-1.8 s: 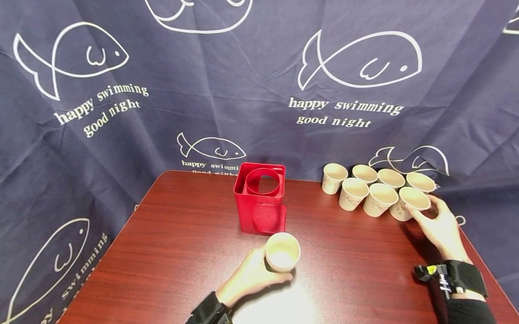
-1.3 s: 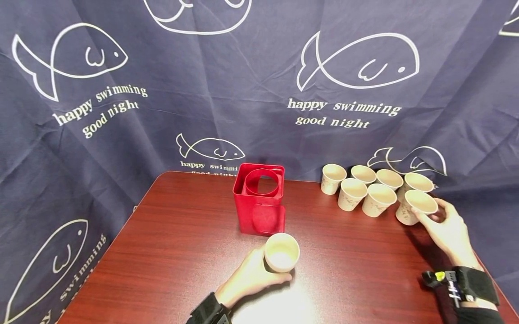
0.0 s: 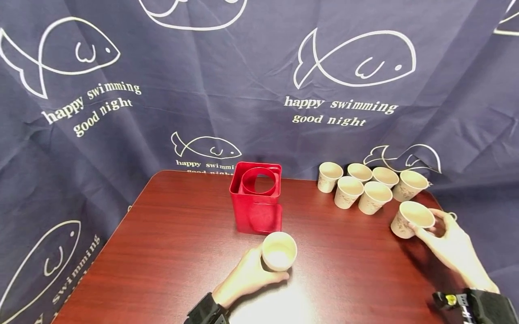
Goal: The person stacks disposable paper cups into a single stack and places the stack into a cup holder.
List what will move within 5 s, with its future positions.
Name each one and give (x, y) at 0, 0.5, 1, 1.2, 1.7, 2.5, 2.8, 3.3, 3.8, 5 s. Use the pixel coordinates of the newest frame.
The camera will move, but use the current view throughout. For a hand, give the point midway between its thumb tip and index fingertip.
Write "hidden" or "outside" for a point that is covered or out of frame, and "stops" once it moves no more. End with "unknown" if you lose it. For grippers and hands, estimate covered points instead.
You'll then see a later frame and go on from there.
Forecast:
white paper cup: (412, 219) (396, 221) (377, 221) (372, 220) (360, 224) (336, 236) (330, 238) (321, 235) (304, 230) (280, 227)
right hand: (423, 221) (405, 221) (384, 220) (379, 221) (365, 225) (339, 236) (333, 239) (325, 238) (309, 235) (282, 230)

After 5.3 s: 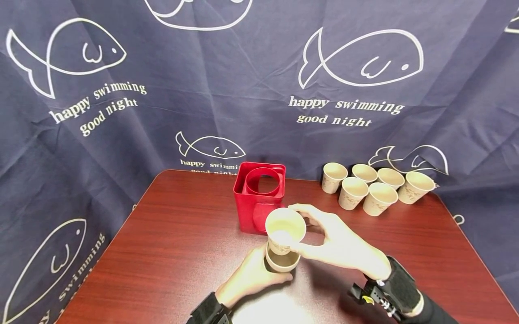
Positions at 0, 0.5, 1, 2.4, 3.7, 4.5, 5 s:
white paper cup: (285, 230) (284, 238) (284, 244) (283, 250) stops
right hand: (287, 232) (285, 240) (286, 247) (283, 254) (309, 244) (361, 214) (399, 200)

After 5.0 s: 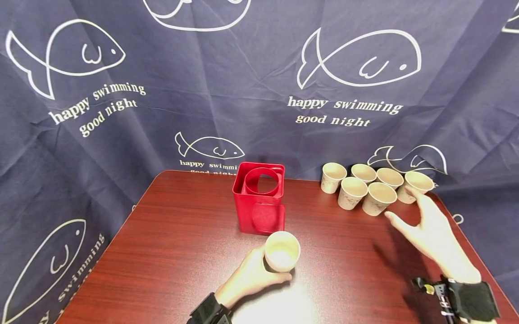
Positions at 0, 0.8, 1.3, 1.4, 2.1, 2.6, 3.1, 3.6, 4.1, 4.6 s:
white paper cup: (379, 198) (379, 198) (379, 198) (379, 198) (379, 198) (378, 199) (378, 199) (379, 200) (378, 203) (377, 209)
right hand: (398, 199) (411, 198) (406, 196) (405, 196) (392, 195) (385, 193) (383, 194) (384, 196) (383, 199) (383, 206)

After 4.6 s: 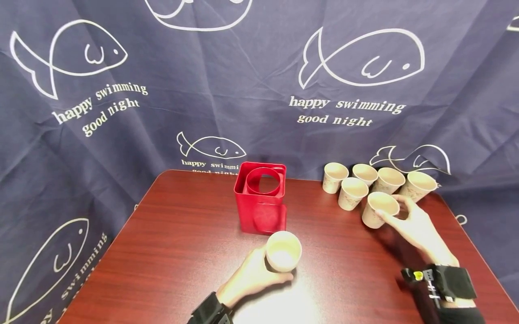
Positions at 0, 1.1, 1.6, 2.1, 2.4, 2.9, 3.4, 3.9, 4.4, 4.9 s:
white paper cup: (379, 210) (378, 212) (366, 215) (354, 219) (347, 220) (328, 232) (315, 241) (316, 230) (312, 221) (295, 228)

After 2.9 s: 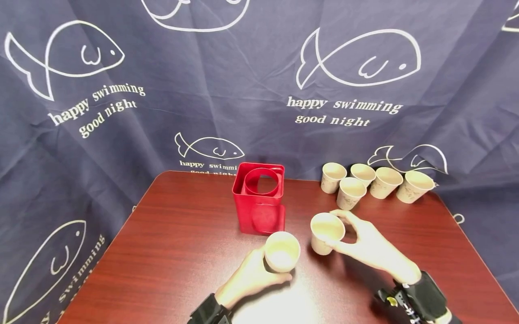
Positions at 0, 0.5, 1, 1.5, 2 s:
white paper cup: (326, 232) (313, 242) (314, 230) (311, 221) (293, 228)
right hand: (327, 230) (311, 241) (313, 232) (308, 224) (292, 230)

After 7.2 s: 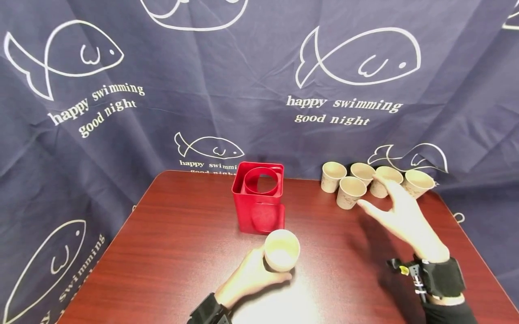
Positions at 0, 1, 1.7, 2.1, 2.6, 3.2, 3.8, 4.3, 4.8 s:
white paper cup: (350, 193) (350, 193) (350, 193) (350, 193) (350, 193) (349, 193) (346, 194) (345, 194) (340, 200)
right hand: (366, 189) (372, 185) (363, 184) (357, 187) (354, 189) (352, 189) (351, 191) (348, 191) (342, 198)

